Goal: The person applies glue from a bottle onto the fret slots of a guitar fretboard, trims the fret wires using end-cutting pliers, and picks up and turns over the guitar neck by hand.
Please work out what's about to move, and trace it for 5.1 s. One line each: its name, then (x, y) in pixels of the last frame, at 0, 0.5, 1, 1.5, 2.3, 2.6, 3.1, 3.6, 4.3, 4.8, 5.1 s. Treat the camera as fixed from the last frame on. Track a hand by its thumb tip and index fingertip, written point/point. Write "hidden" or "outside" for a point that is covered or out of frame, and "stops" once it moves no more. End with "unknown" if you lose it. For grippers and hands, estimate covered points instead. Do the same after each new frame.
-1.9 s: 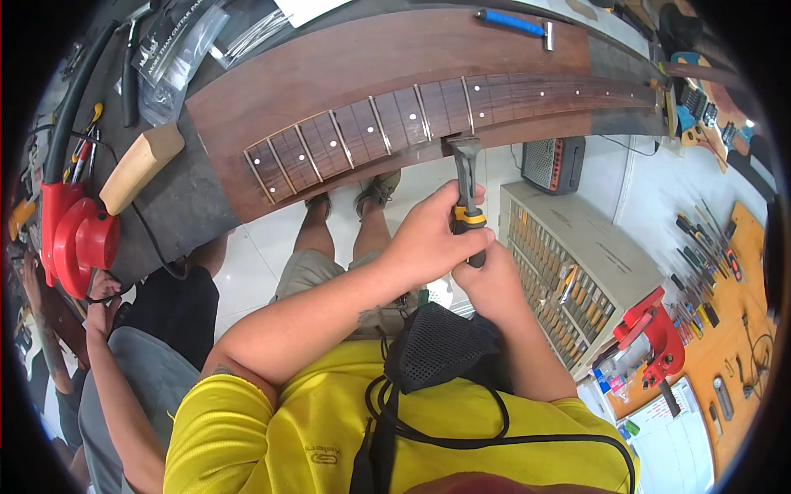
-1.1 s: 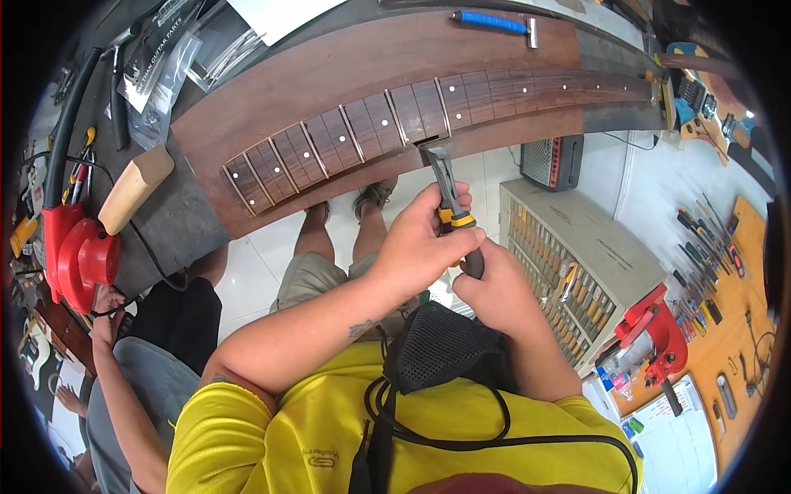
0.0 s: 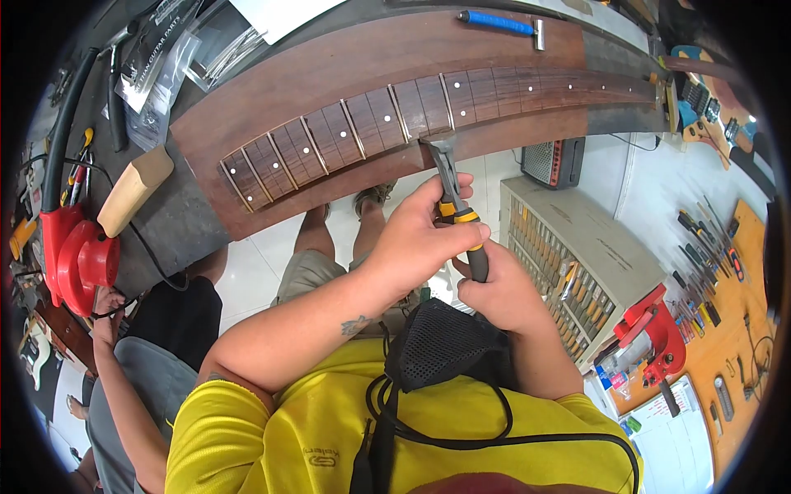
left hand: (481, 227)/(471, 180) (485, 226)/(473, 174) (492, 223)/(479, 173) (493, 231)/(474, 176) (420, 103)/(414, 59) stops
right hand: (460, 282)/(448, 232) (458, 280)/(442, 226) (471, 280)/(450, 223) (469, 270)/(449, 224) (469, 270)/(445, 219) (466, 268)/(451, 227) (456, 262)/(446, 217) (439, 247)/(442, 227) (424, 241)/(443, 226) (423, 232)/(451, 238) (450, 238)/(445, 222)

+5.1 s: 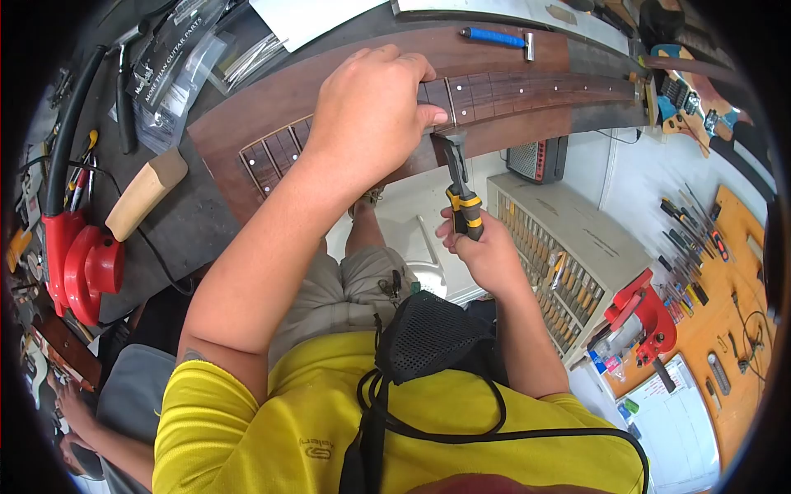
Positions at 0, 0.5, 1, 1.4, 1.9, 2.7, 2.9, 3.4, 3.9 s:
yellow and grey end-cutting pliers: (461, 191) (462, 191) (460, 191) (457, 189) (478, 277) hidden hidden hidden hidden
left hand: (434, 109)/(422, 71) (434, 109)/(424, 70) (433, 110)/(422, 71) (434, 109)/(423, 72) (438, 107)/(426, 73) (418, 226)/(427, 186) (459, 253)/(456, 220) (449, 133)/(437, 72) (444, 127)/(432, 68)
right hand: (451, 231)/(446, 217) (464, 234)/(448, 202) (461, 235)/(447, 209) (430, 218)/(443, 222) (469, 291)/(463, 291) (533, 261)/(536, 257) (552, 243)/(555, 238) (559, 228)/(562, 222) (567, 220)/(571, 214)

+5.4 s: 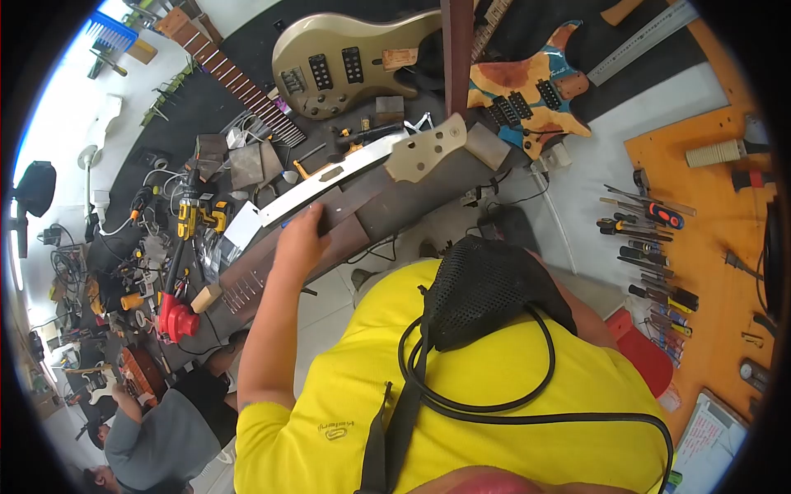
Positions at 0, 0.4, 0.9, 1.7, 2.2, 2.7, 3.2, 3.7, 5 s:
yellow and grey end-cutting pliers: hidden (463, 186) (434, 166) (444, 166) stops
guitar neck with dark fretboard: (340, 206) (138, 310) (205, 368) (295, 276) (278, 277) (276, 275) (281, 273) (277, 277) (281, 273)
left hand: (325, 234)/(318, 203) (190, 305)/(158, 298) (136, 409)/(142, 407) (232, 306)/(234, 299) (241, 297)/(241, 292) (244, 295)/(245, 292) (245, 296)/(250, 296) (246, 297)/(253, 298) (306, 340)/(303, 337)
right hand: (509, 256)/(518, 247) (478, 199)/(481, 178) (446, 173)/(443, 148) (379, 234)/(364, 201) (377, 232)/(363, 202) (377, 224)/(361, 198) (378, 225)/(365, 197) (376, 229)/(365, 193) (390, 278)/(398, 275)

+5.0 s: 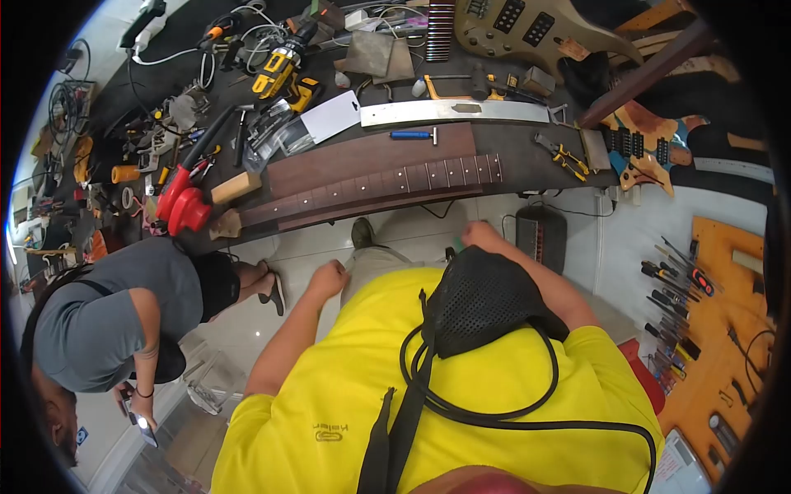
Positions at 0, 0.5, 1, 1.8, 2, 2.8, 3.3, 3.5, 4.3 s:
left hand: (346, 273)/(342, 269) (385, 284)/(372, 274) (398, 288)/(387, 277) (395, 259)/(382, 249) (392, 238)/(379, 229) (279, 211)/(263, 208) (304, 213)/(286, 209) (325, 202)/(304, 203) (329, 208)/(308, 202)
right hand: (463, 236)/(468, 235) (420, 293)/(423, 287) (430, 290)/(433, 284) (437, 260)/(440, 256) (438, 246)/(441, 242) (473, 212)/(478, 195) (482, 217)/(496, 180) (497, 212)/(514, 180) (505, 203)/(524, 173)

